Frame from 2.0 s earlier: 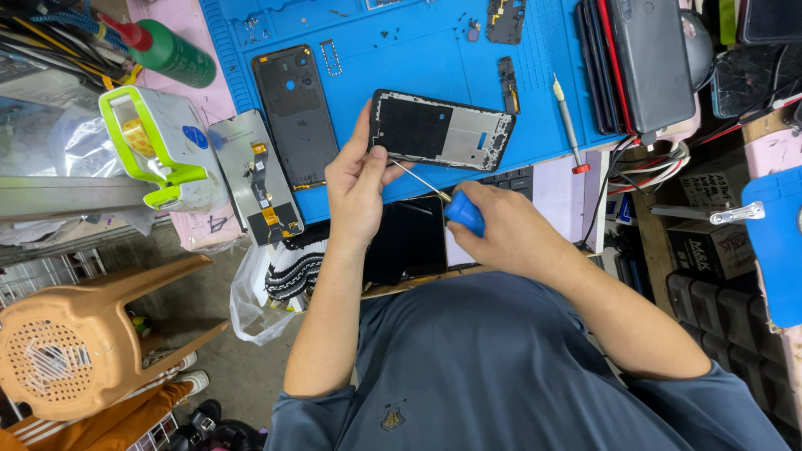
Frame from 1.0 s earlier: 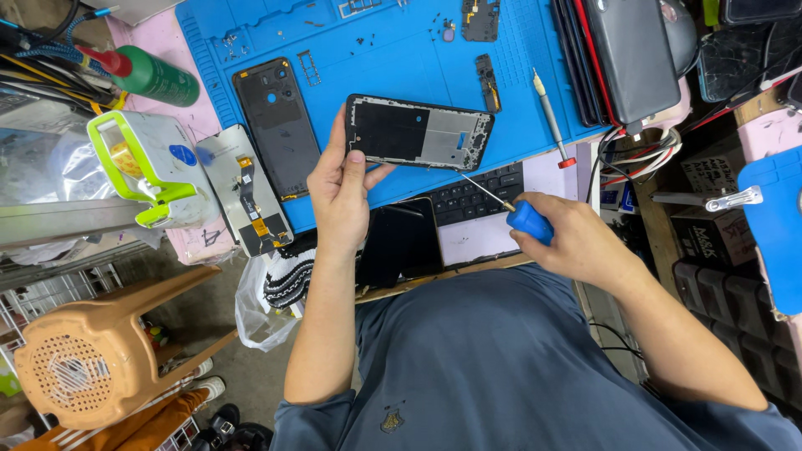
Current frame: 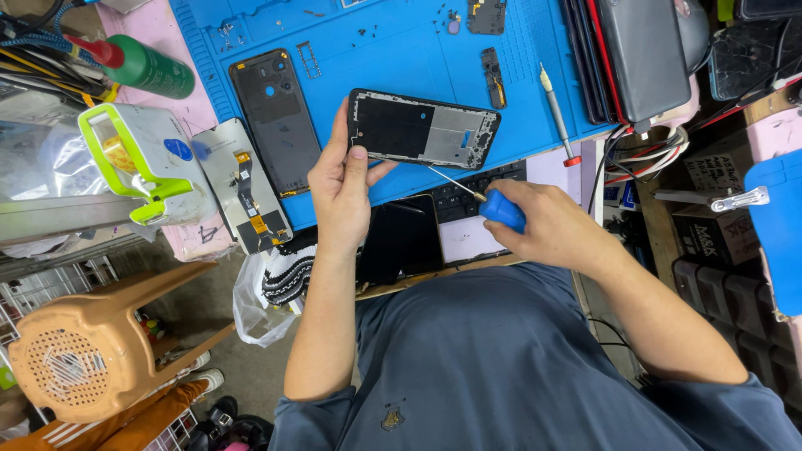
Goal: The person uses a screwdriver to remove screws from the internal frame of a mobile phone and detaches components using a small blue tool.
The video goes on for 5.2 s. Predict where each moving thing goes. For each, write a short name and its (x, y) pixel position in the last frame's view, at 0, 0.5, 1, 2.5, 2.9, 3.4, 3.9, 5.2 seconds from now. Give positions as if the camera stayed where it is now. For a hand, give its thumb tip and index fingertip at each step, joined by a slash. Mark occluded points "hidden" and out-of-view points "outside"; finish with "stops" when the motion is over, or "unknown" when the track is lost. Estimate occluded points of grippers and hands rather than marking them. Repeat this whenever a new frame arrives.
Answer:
black and silver phone frame: (422, 129) (423, 133) (422, 131) (428, 137) (430, 138) (431, 140) stops
blue-handled electric screwdriver tool: (500, 209) (468, 210) (464, 211) (518, 221) (532, 231) (516, 227) (531, 230) (528, 221)
left hand: (361, 144)/(348, 101) (365, 150)/(348, 105) (385, 152)/(350, 105) (386, 155)/(355, 111) (384, 155)/(354, 110) (385, 155)/(357, 110) (387, 154)/(360, 111) (389, 155)/(364, 111)
right hand: (490, 225)/(490, 191) (461, 228)/(461, 198) (453, 227)/(452, 197) (503, 237)/(507, 206) (522, 247)/(522, 215) (506, 243)/(505, 211) (521, 246)/(517, 216) (518, 238)/(512, 204)

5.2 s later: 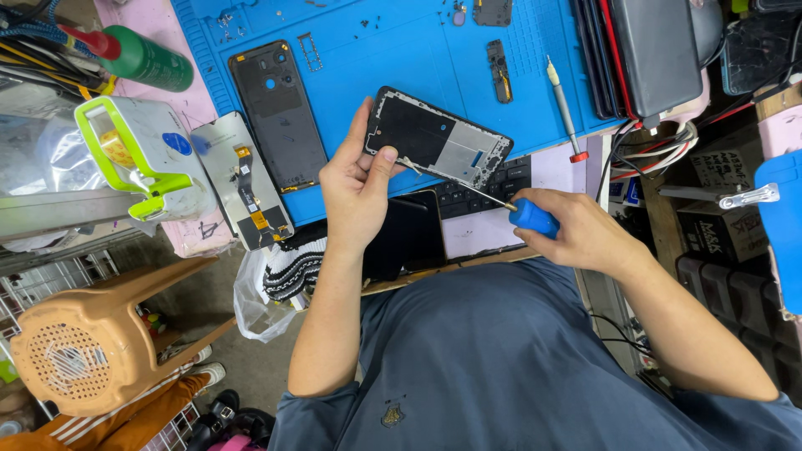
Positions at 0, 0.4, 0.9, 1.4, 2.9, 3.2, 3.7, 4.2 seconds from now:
blue-handled electric screwdriver tool: (531, 217) (538, 220) (515, 218) (503, 216) (442, 210) (454, 218) (475, 218) (464, 217)
left hand: (392, 147)/(367, 101) (393, 147)/(369, 101) (391, 147)/(367, 101) (390, 149)/(368, 102) (341, 134)/(371, 105) (358, 138)/(368, 105) (361, 139)/(368, 104) (390, 151)/(368, 102)
right hand: (522, 234)/(516, 199) (528, 237)/(523, 204) (505, 234)/(500, 204) (492, 232)/(490, 203) (434, 226)/(443, 196) (444, 233)/(450, 198) (462, 233)/(469, 200) (452, 230)/(459, 195)

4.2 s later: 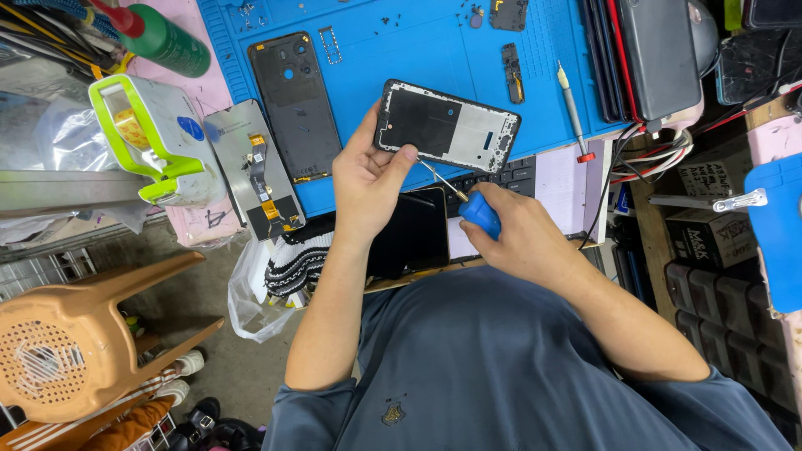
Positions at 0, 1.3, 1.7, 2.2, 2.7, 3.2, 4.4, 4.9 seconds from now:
black and silver phone frame: (447, 127) (453, 130) (460, 131) (456, 131) (459, 142) (466, 135) stops
blue-handled electric screwdriver tool: (477, 212) (489, 210) (488, 209) (502, 198) (502, 199) (510, 196) (526, 290) (578, 221)
left hand: (408, 145)/(388, 97) (407, 162)/(393, 98) (414, 171)/(396, 99) (413, 163)/(389, 103) (382, 179)/(387, 143) (417, 167)/(415, 163) (411, 278)/(398, 283) (427, 286)/(417, 275)
right hand: (466, 225)/(473, 191) (478, 226)/(480, 197) (477, 226)/(480, 199) (477, 217)/(490, 177) (483, 216)/(488, 147) (488, 213)/(489, 148) (524, 317)/(498, 253) (554, 244)/(558, 189)

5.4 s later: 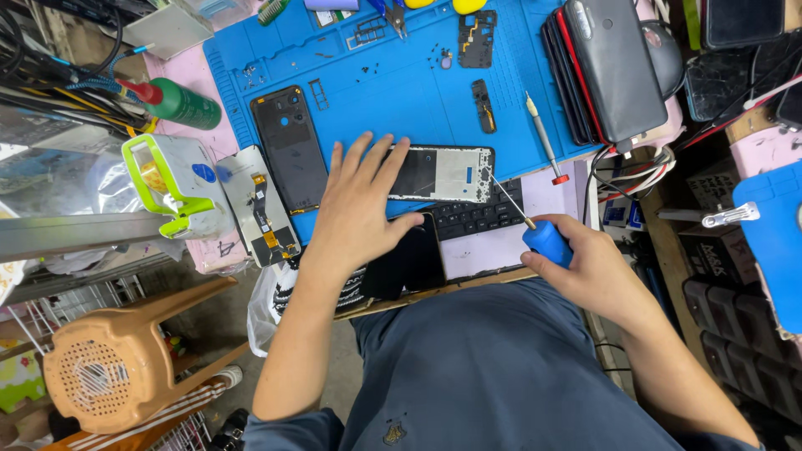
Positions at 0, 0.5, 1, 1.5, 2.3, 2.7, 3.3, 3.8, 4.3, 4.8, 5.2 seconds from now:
black and silver phone frame: (429, 173) (412, 200) (420, 220) stops
blue-handled electric screwdriver tool: (545, 241) (527, 253) (523, 256) (528, 253) (526, 245) (523, 239) (519, 231) (509, 227) (504, 224) (502, 222) (507, 226)
left hand: (418, 221)/(405, 144) (412, 245)/(378, 179) (431, 263)/(384, 206) (431, 265)/(384, 208) stops
right hand: (526, 258)/(537, 222) (515, 266)/(512, 235) (510, 268)/(517, 247) (517, 268)/(527, 243) (517, 257)/(537, 248) (515, 251)/(536, 240) (513, 245)/(539, 235) (502, 242)/(531, 230) (497, 240)/(525, 226) stops

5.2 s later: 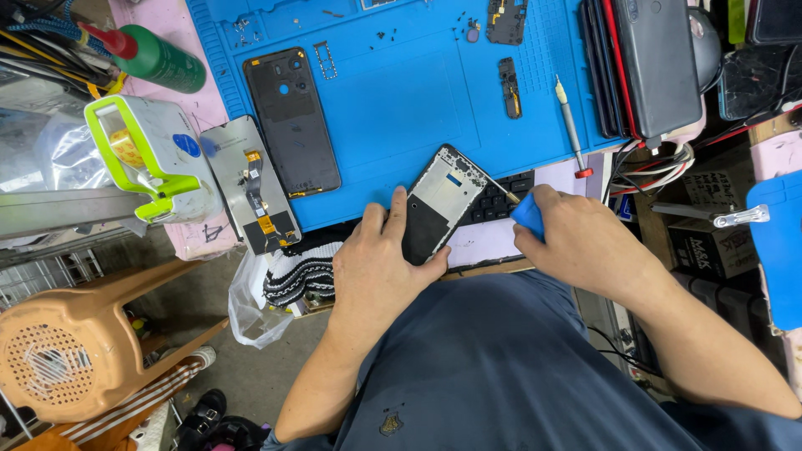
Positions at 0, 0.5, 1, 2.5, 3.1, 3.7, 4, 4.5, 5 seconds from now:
right hand: (519, 228)/(546, 213) (521, 228)/(545, 214) (514, 223)/(537, 207) (513, 223)/(535, 205) (528, 232)/(548, 211) (525, 219)/(547, 202) (522, 222)/(537, 199) stops

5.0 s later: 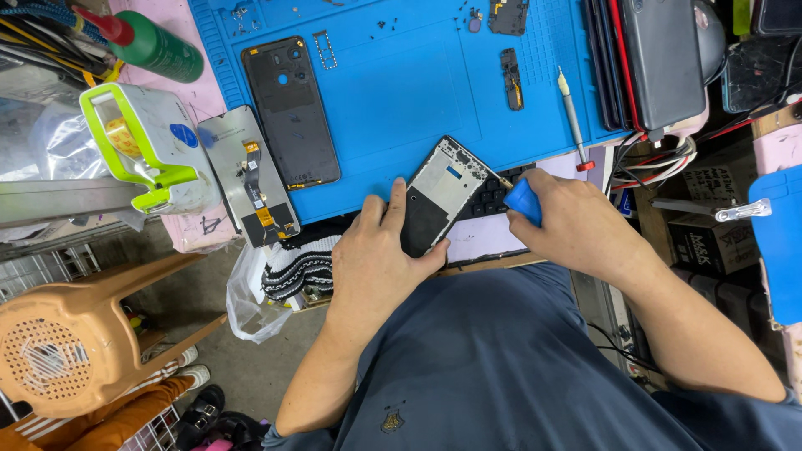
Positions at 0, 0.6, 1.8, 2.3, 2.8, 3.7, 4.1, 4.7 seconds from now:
blue-handled electric screwdriver tool: (523, 198) (518, 199) (500, 224) (492, 233) (492, 235) (474, 250) (481, 241) (486, 236)
left hand: (444, 246)/(396, 179) (444, 245)/(396, 180) (444, 246)/(395, 181) (445, 247)/(395, 181) (445, 247)/(394, 181) (432, 261)/(366, 171) (431, 263)/(353, 168) (431, 262)/(354, 169)
right hand: (513, 215)/(534, 198) (512, 215)/(530, 196) (495, 240)/(504, 215) (488, 247)/(495, 221) (487, 248)/(495, 224) (470, 269)/(477, 240) (476, 257)/(486, 235) (483, 251)/(491, 228)

